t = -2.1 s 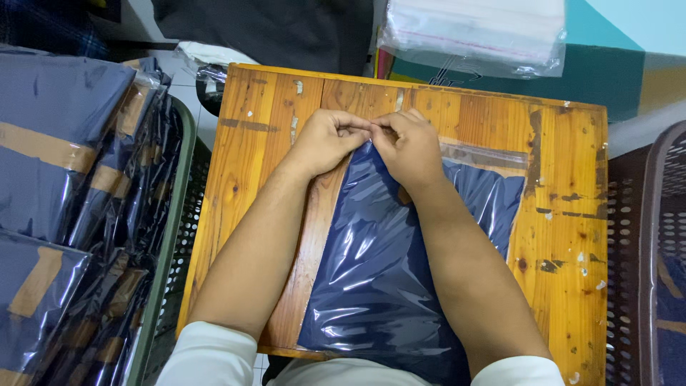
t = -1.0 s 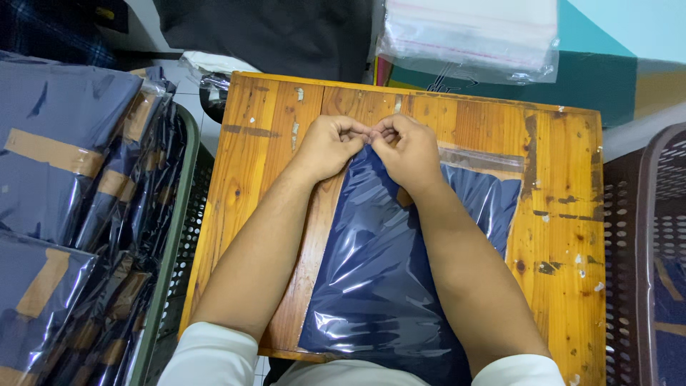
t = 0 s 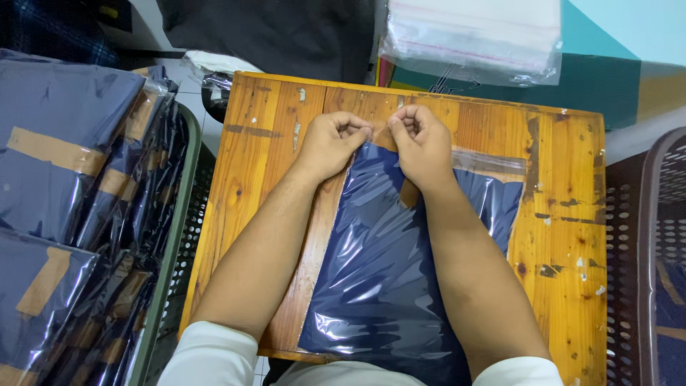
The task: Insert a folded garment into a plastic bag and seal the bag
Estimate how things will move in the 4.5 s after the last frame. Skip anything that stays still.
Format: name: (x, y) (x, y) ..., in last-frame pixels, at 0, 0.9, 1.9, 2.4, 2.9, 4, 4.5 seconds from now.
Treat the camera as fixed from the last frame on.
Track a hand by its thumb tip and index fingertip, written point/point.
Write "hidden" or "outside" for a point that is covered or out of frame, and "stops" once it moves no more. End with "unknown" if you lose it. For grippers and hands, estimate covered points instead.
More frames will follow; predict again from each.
thin clear adhesive liner strip: (454, 153) (478, 109) (487, 139) (491, 151) (548, 149) (523, 161) (534, 158)
left hand: (370, 132)/(375, 126) (360, 128)/(363, 130) (412, 170)/(413, 166) stops
right hand: (395, 117)/(393, 119) (591, 133)/(599, 134) (444, 134)/(445, 133) (549, 137)/(553, 133) (595, 145)/(593, 142) (534, 150)/(533, 148) (508, 161)/(507, 155)

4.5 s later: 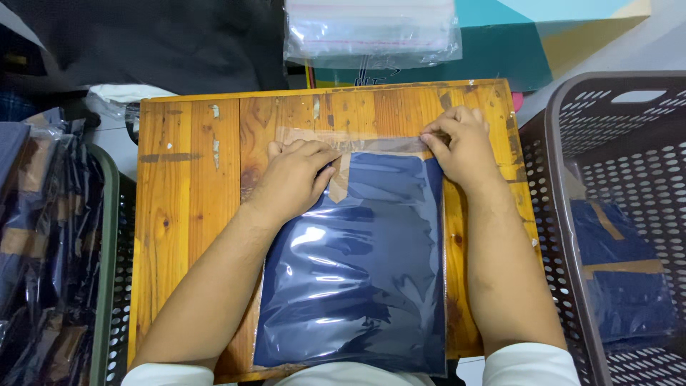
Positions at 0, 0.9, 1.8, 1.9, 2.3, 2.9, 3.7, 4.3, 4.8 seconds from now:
thin clear adhesive liner strip: (449, 132) (466, 124) hidden hidden hidden hidden hidden hidden hidden
left hand: (333, 170)/(338, 159) (331, 171)/(338, 158) (328, 161)/(327, 151) (324, 158)/(326, 152) (317, 155)/(317, 153) (306, 152)/(307, 155) (291, 153)/(293, 153) (286, 158)/(284, 157) (284, 154)/(278, 146)
right hand: (427, 139)/(424, 134) (490, 110)/(490, 112) (450, 117)/(458, 92) (420, 145)/(419, 127) (394, 164)/(399, 154) (393, 156)/(398, 151) (431, 142)/(436, 129) (433, 143)/(439, 121) (432, 144)/(438, 122)

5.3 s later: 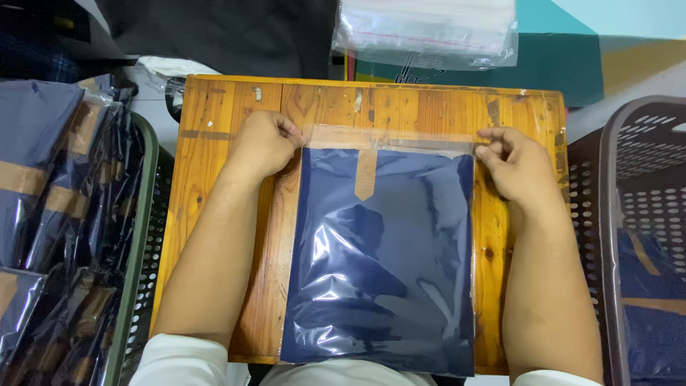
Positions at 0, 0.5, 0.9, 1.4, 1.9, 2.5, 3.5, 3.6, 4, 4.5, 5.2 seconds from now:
navy garment in clear plastic bag: (383, 251) (383, 251) (384, 248) (384, 244) stops
left hand: (298, 140)/(298, 138) (301, 138)/(301, 136) (308, 130)/(308, 117) (323, 137)/(322, 127) (325, 135)/(329, 121) (333, 136)/(331, 127) (335, 138)/(336, 128) (338, 139)/(343, 129) (380, 141)/(388, 138) (384, 134)/(392, 143) (386, 136)/(388, 138)
right hand: (482, 154)/(481, 138) (476, 157)/(476, 141) (483, 148)/(476, 144) (466, 158)/(473, 145) (465, 149)/(469, 126) (466, 150)/(461, 96) (404, 144)/(403, 133) (407, 145)/(404, 135) (411, 141)/(405, 138) (409, 145)/(413, 141) (417, 143)/(422, 140)

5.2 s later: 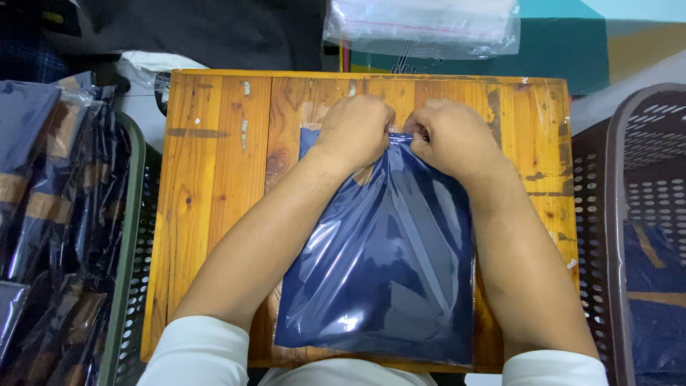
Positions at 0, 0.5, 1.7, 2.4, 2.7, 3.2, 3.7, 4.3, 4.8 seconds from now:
right hand: (414, 137)/(419, 134) (436, 142)/(433, 130) (462, 143)/(463, 141) (486, 151)/(480, 152) (490, 155)/(495, 139) (464, 145)/(469, 142) (480, 127)/(475, 108) (444, 145)/(448, 136) (455, 140)/(457, 140)

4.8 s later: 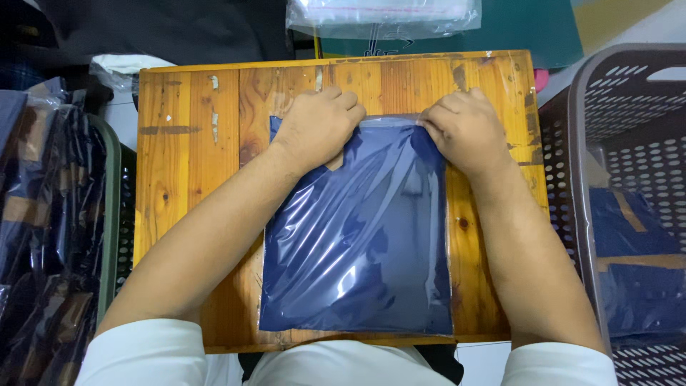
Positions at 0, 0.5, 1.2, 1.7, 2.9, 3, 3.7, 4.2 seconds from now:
left hand: (349, 119)/(349, 122) (351, 120)/(350, 123) (355, 128)/(353, 123) (363, 122)/(365, 105) (380, 116)/(385, 113) (380, 115)/(385, 116) (382, 124)/(390, 125) (382, 129)/(390, 125)
right hand: (424, 118)/(425, 118) (428, 114)/(429, 119) (426, 123)/(424, 116) (427, 126)/(423, 107) (441, 124)/(436, 111) (440, 124)/(435, 111) (444, 124)/(441, 125) (451, 135)/(443, 135)

